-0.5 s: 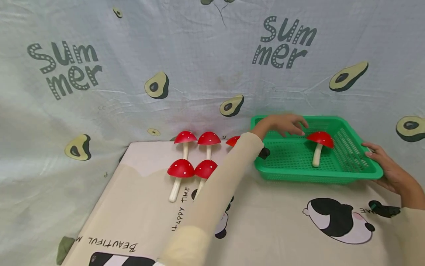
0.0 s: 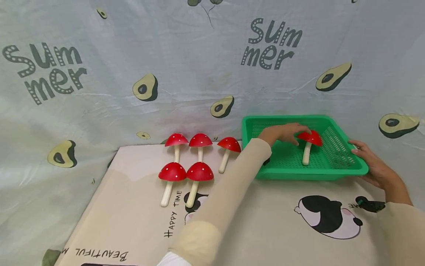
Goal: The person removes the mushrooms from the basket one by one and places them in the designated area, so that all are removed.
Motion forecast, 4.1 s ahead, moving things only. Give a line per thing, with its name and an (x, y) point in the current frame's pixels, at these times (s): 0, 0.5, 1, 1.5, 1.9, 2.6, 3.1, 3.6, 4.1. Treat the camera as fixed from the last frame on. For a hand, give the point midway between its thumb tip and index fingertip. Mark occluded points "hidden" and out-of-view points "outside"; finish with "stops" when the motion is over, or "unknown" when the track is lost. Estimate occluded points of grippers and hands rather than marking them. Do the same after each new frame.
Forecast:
red-capped toy mushroom with white stem: (309, 142) (309, 142) (310, 144) (304, 153) (305, 151) (300, 145) (292, 144) (287, 138) (283, 135)
left hand: (301, 140) (308, 140) (312, 140) (306, 148) (307, 148) (304, 141) (299, 142) (294, 134) (289, 131)

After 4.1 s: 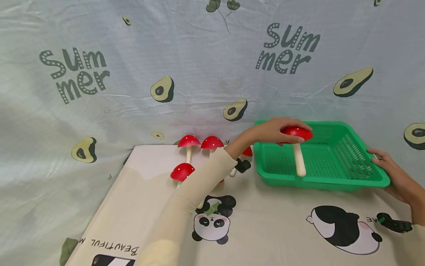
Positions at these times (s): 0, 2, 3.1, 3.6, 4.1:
red-capped toy mushroom with white stem: (296, 140) (268, 147) (245, 155) (239, 163) (237, 168)
left hand: (303, 137) (275, 143) (251, 152) (243, 162) (241, 167)

